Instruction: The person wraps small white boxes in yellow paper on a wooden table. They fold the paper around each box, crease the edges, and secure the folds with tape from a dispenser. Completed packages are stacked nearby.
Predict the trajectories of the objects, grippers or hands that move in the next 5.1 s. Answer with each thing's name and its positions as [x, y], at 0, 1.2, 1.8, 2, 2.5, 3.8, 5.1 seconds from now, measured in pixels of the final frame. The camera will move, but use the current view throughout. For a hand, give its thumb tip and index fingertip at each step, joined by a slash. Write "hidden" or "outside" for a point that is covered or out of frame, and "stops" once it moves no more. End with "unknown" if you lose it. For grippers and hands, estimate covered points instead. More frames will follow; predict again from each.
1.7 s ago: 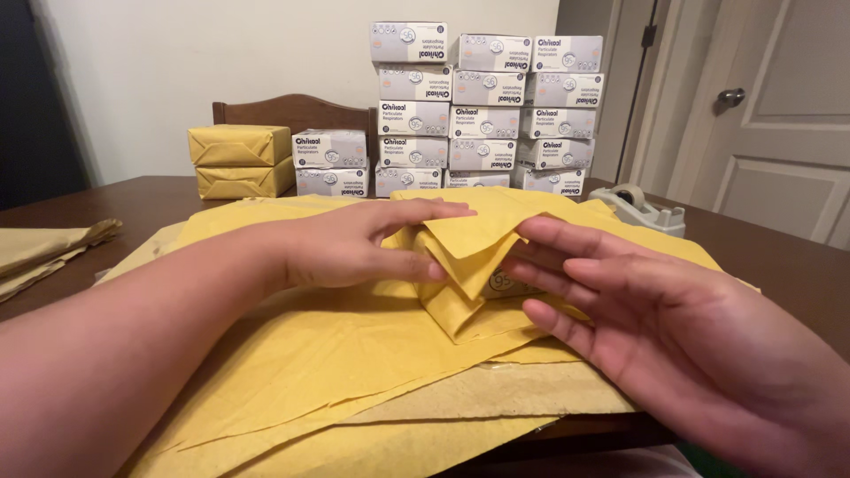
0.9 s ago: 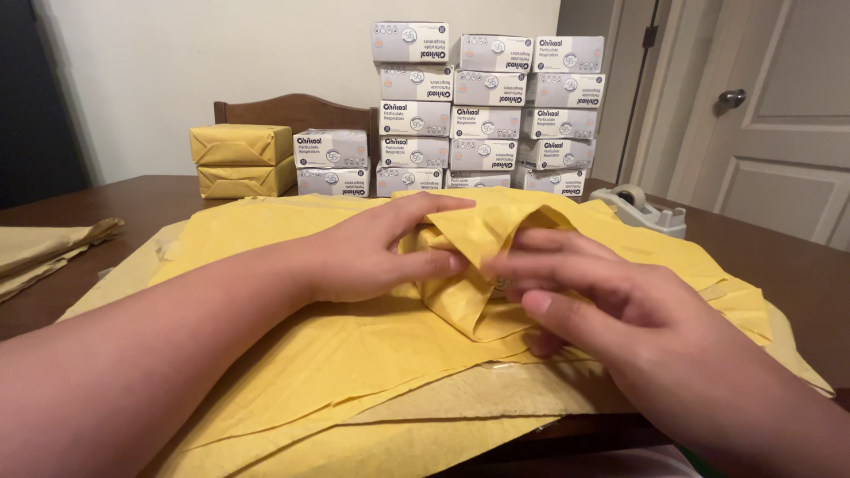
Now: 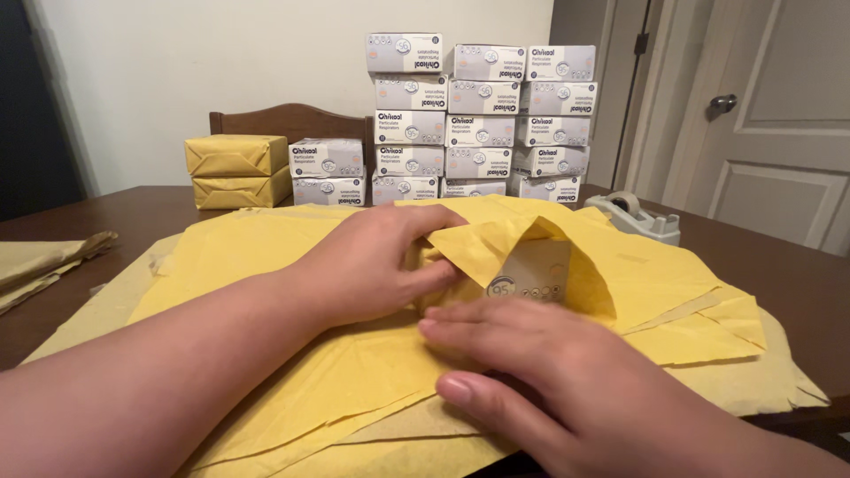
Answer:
box wrapped in yellow paper: [502, 259] [496, 256] [487, 255] stops
left hand: [452, 271]/[461, 233] [457, 317]/[468, 213] [434, 314]/[458, 216] [436, 320]/[457, 210] [460, 343]/[450, 185] [447, 286]/[454, 195] [447, 296]/[453, 206]
right hand: [458, 381]/[436, 341] [471, 364]/[472, 344] [440, 368]/[454, 365] [482, 376]/[485, 360] [652, 199]/[627, 194] [515, 299]/[513, 208] [535, 264]/[535, 203]

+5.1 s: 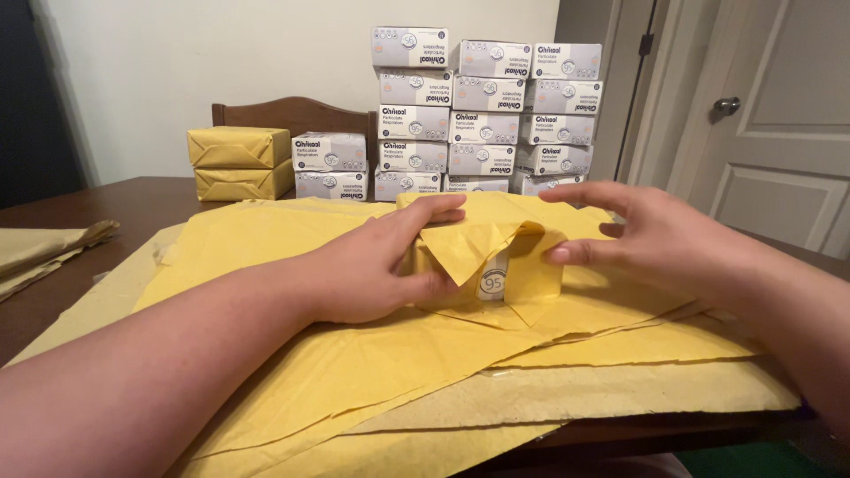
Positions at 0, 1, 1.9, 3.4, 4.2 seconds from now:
left hand: [451, 289]/[458, 198] [413, 265]/[484, 220] [430, 252]/[460, 220] [465, 264]/[451, 241] [459, 247]/[446, 224]
right hand: [539, 257]/[540, 197] [531, 259]/[492, 231] [546, 246]/[515, 227] stops

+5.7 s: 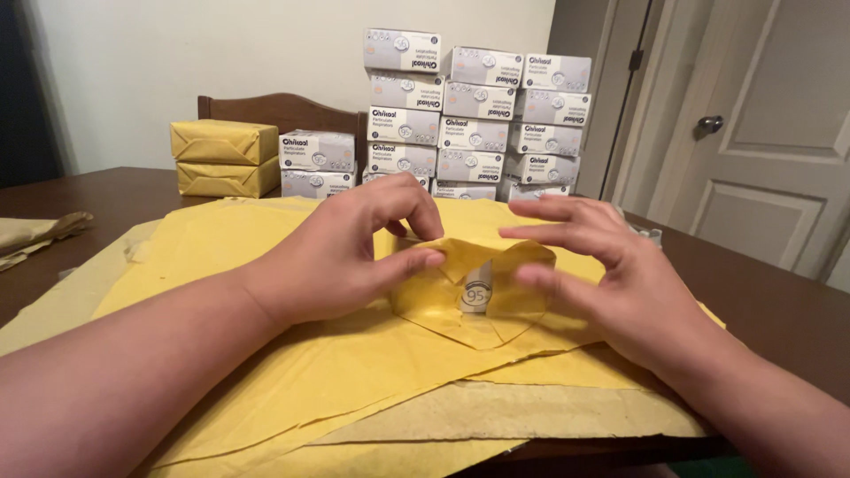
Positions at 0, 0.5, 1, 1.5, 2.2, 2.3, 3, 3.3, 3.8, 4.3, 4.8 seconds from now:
left hand: [439, 260]/[428, 246] [439, 255]/[426, 246] [436, 256]/[436, 246] [432, 261]/[430, 250] [427, 264]/[423, 251] [427, 264]/[423, 250] [447, 257]/[432, 239] [443, 264]/[431, 217] [432, 267]/[439, 271] [442, 316]/[460, 293] [453, 334]/[463, 287]
right hand: [520, 282]/[506, 242] [481, 269]/[471, 238] [508, 257]/[490, 233] [517, 281]/[477, 251] [521, 248]/[520, 231] [520, 252]/[520, 234] [495, 291]/[506, 236] [502, 265]/[508, 237] [503, 271]/[507, 240] [532, 274]/[513, 243] [520, 325]/[509, 305]

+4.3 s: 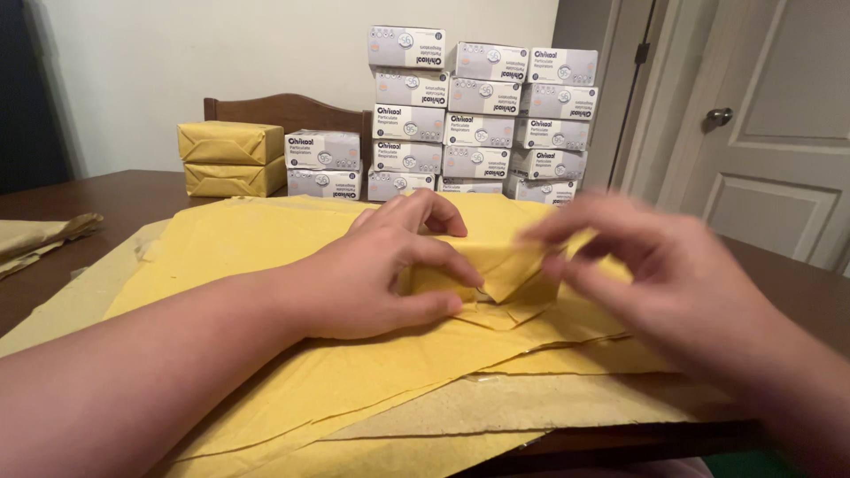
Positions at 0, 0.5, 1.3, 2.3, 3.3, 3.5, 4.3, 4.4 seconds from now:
left hand: [451, 315]/[469, 292] [463, 333]/[471, 286] [454, 282]/[473, 262] [457, 272]/[469, 231] [461, 271]/[473, 229] [456, 270]/[468, 231] [457, 265]/[476, 220] [457, 269]/[474, 224]
right hand: [541, 272]/[521, 241] [529, 324]/[518, 304] [515, 274]/[526, 263] [529, 258]/[540, 241] [649, 214]/[649, 222] [652, 211]/[658, 220] [668, 225]/[664, 235] [667, 229]/[663, 239]

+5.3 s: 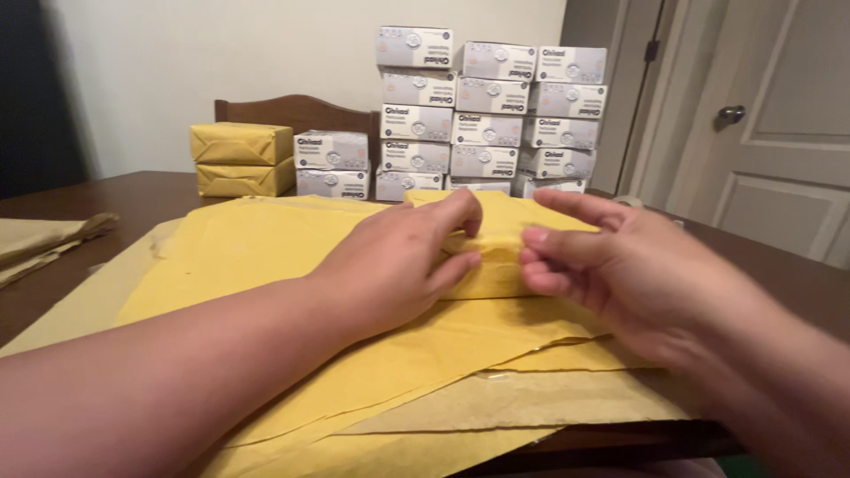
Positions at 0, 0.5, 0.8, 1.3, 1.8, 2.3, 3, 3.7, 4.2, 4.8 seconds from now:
box wrapped in yellow paper: [489, 244] [478, 249] [483, 249] [484, 250] [487, 245] [484, 247] [484, 246] [481, 236] [403, 152] [325, 69]
piece of clear tape: [515, 242] [491, 246] [489, 254] [499, 226] [492, 249] [492, 256] [485, 259] hidden hidden hidden
left hand: [476, 261]/[465, 227] [476, 264]/[486, 228] [476, 265]/[483, 237] [475, 263]/[481, 220] [474, 265]/[485, 237] [473, 265]/[487, 239] [469, 265]/[485, 237] [473, 286]/[405, 190] [410, 196]/[367, 119] [301, 94]/[289, 86]
right hand: [538, 229]/[535, 194] [521, 231]/[550, 235] [521, 240]/[554, 243] [546, 208]/[578, 213] [524, 235]/[554, 239] [511, 252]/[550, 247] [484, 263]/[545, 275] [533, 225]/[542, 214] [466, 193]/[468, 129] [339, 66]/[344, 54]

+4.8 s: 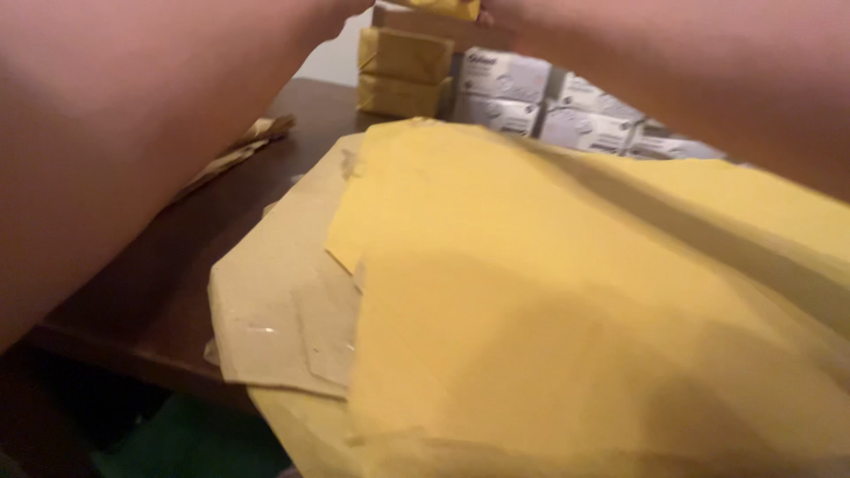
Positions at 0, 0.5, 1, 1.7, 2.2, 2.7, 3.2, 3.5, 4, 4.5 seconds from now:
box wrapped in yellow paper: [432, 8] [369, 35] hidden hidden [388, 33] stops
white respirator box: [505, 76] [505, 76] [389, 73] [406, 76] [536, 176] [611, 254] [605, 247] [611, 248] [609, 248] [621, 258]
yellow paper sheet: [571, 292] [571, 292] [571, 292] [571, 292] [571, 292] [571, 292] [523, 324] [551, 328] [545, 330] [554, 333]
left hand: [400, 37]/[386, 30] [383, 48]/[369, 45] [380, 53]/[365, 54] [394, 69]/[378, 78] [476, 198]/[430, 165] [495, 304]/[420, 259] [461, 315]/[418, 256] [391, 278]/[323, 206] [323, 233]/[273, 161] [568, 197]/[556, 113]
right hand: [441, 8]/outside [405, 44]/[412, 27] [417, 69]/[427, 50] [448, 84]/[436, 60] [596, 211]/[601, 113] [673, 314]/[701, 200] [679, 351]/[673, 241] [669, 326]/[678, 219] [669, 310]/[648, 230] [673, 311]/[639, 224]

